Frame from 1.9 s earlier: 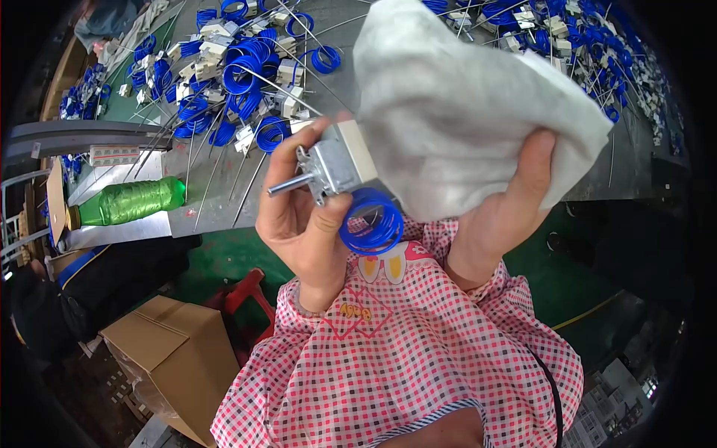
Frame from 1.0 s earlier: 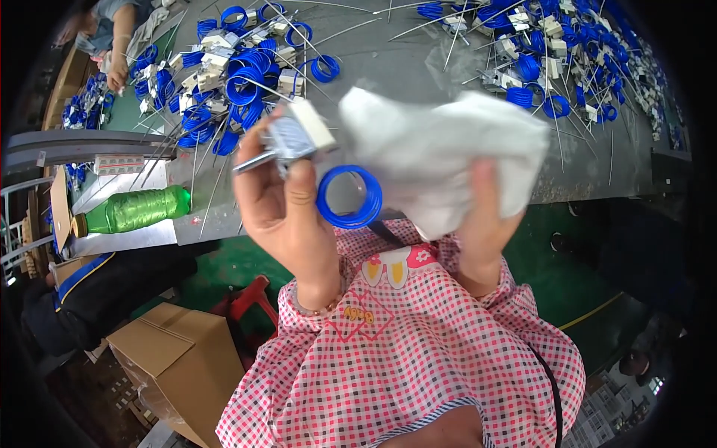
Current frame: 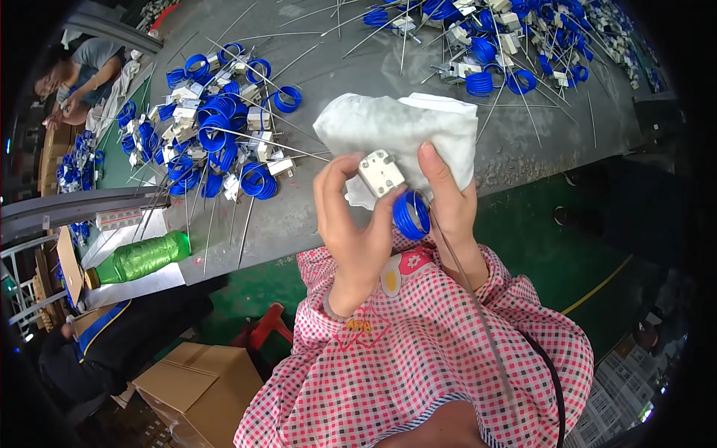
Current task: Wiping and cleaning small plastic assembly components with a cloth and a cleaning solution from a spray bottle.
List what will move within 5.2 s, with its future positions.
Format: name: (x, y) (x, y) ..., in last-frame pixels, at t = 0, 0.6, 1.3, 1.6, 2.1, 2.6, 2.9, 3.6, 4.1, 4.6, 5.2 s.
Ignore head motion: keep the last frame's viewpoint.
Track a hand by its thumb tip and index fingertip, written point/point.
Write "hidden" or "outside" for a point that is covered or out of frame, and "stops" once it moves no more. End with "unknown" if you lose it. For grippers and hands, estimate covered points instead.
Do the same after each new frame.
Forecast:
white cleaning cloth: (403, 132) (412, 142) (421, 140) (404, 142) (404, 149) (409, 152) (452, 139) (376, 208) (370, 219) (475, 170) (460, 126)
white thermostat with blue coil: (385, 179) (357, 160) (358, 167) (353, 175) (336, 171) (340, 177) (344, 166) (325, 237) (321, 252) (110, 82) hidden
left hand: (393, 187)/(358, 160) (369, 165)/(324, 139) (363, 162)/(347, 136) (365, 163)/(345, 135) (347, 154)/(329, 131) (350, 162)/(327, 134) (329, 177)/(313, 125) (341, 210)/(315, 171) (324, 229)/(301, 189) (107, 83)/(88, 83) outside
right hand: (428, 147)/(425, 110) (446, 144)/(426, 116) (456, 145)/(457, 110) (410, 176)/(408, 144) (410, 186)/(412, 148) (423, 190)/(430, 148) (489, 150)/(485, 110) (405, 239)/(421, 215) (389, 233)/(444, 211) (525, 132)/(503, 106) (514, 136)/(462, 106)

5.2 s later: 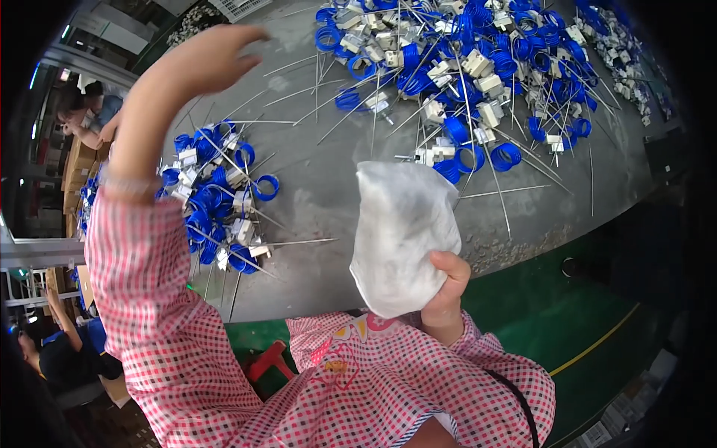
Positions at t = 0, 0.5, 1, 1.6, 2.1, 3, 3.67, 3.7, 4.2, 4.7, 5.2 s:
white cleaning cloth: (403, 235) (432, 227) (450, 203) (342, 234) (312, 265) (282, 274) (338, 258) (337, 260) (328, 281) (343, 270) (343, 278)
white thermostat with blue coil: hidden (326, 4) (168, 245) (317, 300) (276, 302) (273, 297) (314, 309) (316, 312) (318, 319) (311, 303) (307, 308)
left hand: (250, 57)/(264, 33) (302, 5)/outside (168, 251)/(128, 216) (321, 301)/(288, 279) (287, 298)/(249, 270) (275, 289)/(248, 252) (300, 302)/(304, 290) (301, 305)/(304, 294) (301, 322)/(305, 307) (315, 308)/(300, 282) (309, 310)/(296, 287)
right hand: (459, 246)/(415, 206) (471, 236)/(442, 208) (467, 216)/(452, 184) (356, 273)/(344, 253) (335, 296)/(329, 259) (293, 305)/(273, 276) (355, 268)/(332, 259) (350, 271)/(330, 263) (326, 309)/(317, 260) (340, 294)/(340, 248) (340, 294)/(341, 235)

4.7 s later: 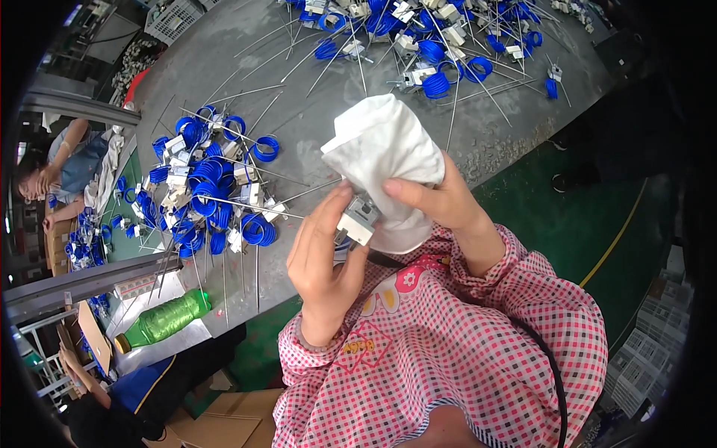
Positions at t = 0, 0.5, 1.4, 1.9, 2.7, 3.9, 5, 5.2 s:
white cleaning cloth: (387, 162) (385, 180) (395, 170) (394, 176) (392, 179) (399, 182) (475, 128) (475, 131)
left hand: (360, 232)/(343, 194) (354, 238)/(339, 202) (363, 235)/(346, 197) (369, 227)/(347, 193) (366, 228)/(341, 197) (359, 237)/(335, 202) outside (319, 5)/(295, 4)
right hand: (393, 186)/(375, 146) (387, 197)/(371, 137) (395, 198)/(381, 130) (394, 193)/(378, 131) (386, 193)/(369, 141) (406, 175)/(392, 132) (515, 122)/(493, 93) (516, 131)/(491, 102)

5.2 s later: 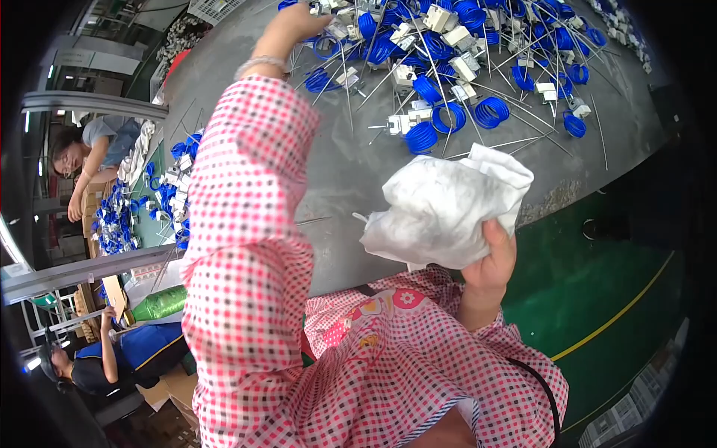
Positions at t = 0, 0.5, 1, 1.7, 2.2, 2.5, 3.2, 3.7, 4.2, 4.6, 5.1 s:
white cleaning cloth: (446, 207) (448, 193) (300, 226) (356, 223) (291, 272) (284, 261) (282, 249) (291, 236) (349, 205) (295, 250) (313, 246)
white thermostat with blue coil: (325, 17) (207, 35) (273, 263) (239, 271) (253, 281) (251, 272) (261, 267) (269, 282) (280, 280) (286, 272) (289, 259)
left hand: (326, 19)/(304, 15) (211, 34)/(201, 14) (290, 268)/(250, 235) (249, 284)/(225, 244) (272, 287)/(241, 250) (269, 281)/(244, 246) (274, 274)/(251, 244) (282, 295)/(265, 256) (283, 300)/(271, 254) (292, 278)/(276, 251) (299, 258)/(281, 236)
right hand: (493, 221)/(483, 169) (484, 205)/(473, 159) (309, 275)/(314, 232) (414, 186)/(371, 162) (300, 294)/(292, 244) (289, 270)/(279, 241) (284, 258)/(278, 225) (293, 253)/(295, 209) (407, 177)/(367, 158) (292, 270)/(280, 240) (304, 266)/(291, 244)

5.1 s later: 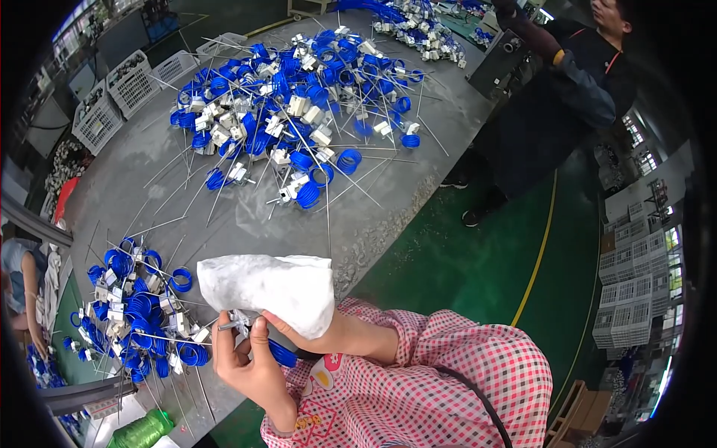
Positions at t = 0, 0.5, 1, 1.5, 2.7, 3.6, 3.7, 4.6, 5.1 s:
white cleaning cloth: (269, 289) (293, 266) (280, 263) (271, 283) (279, 255) (262, 295) (254, 298) (255, 291) (254, 297)
white thermostat with blue coil: (247, 327) (208, 343) (281, 311) (263, 329) (222, 324) (245, 356) (251, 361) (246, 356) (234, 360)
left hand: (255, 321)/(230, 311) (222, 349)/(164, 330) (283, 322)/(264, 296) (266, 327)/(237, 325) (212, 339)/(199, 302) (253, 366)/(218, 351) (261, 370)/(248, 371) (252, 360)/(223, 346) (243, 359)/(210, 349)
right hand: (267, 313)/(250, 292) (323, 243)/(307, 221) (294, 278)/(277, 247) (282, 300)/(263, 283) (290, 262)/(281, 237) (286, 277)/(253, 263) (284, 275)/(249, 264) (253, 325)/(245, 262) (254, 311)/(245, 259)

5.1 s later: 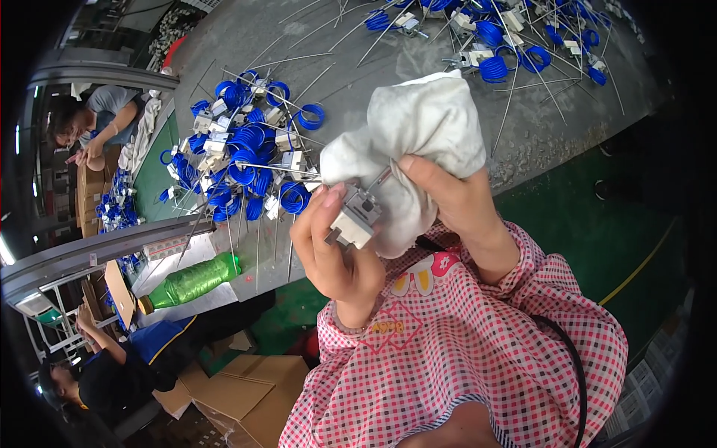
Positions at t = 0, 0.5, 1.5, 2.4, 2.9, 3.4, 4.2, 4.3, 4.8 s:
white cleaning cloth: (412, 148) (411, 150) (408, 168) (550, 86) (278, 157) (244, 127) (293, 44) (318, 29) (366, 16)
white thermostat with blue coil: (356, 216) (360, 210) (347, 216) (225, 113) hidden hidden hidden hidden hidden
green plastic bottle with gold cap: (193, 281) (193, 281) (193, 281) (193, 281) (193, 281) (189, 273) (210, 200) (225, 178) (240, 146)
left hand: (365, 218)/(333, 193) (367, 214)/(335, 186) (358, 219)/(318, 196) (232, 114)/(218, 103) (275, 275)/(219, 264) (207, 254)/(188, 278) (219, 248)/(159, 213) (224, 238)/(165, 191) (221, 222)/(170, 150)
right hand: (407, 163)/(414, 100) (397, 171)/(407, 102) (424, 144)/(404, 107) (632, 118)/(603, 71) (329, 39)/(267, 67) (284, 45)/(231, 71) outside/(292, 1) outside outside

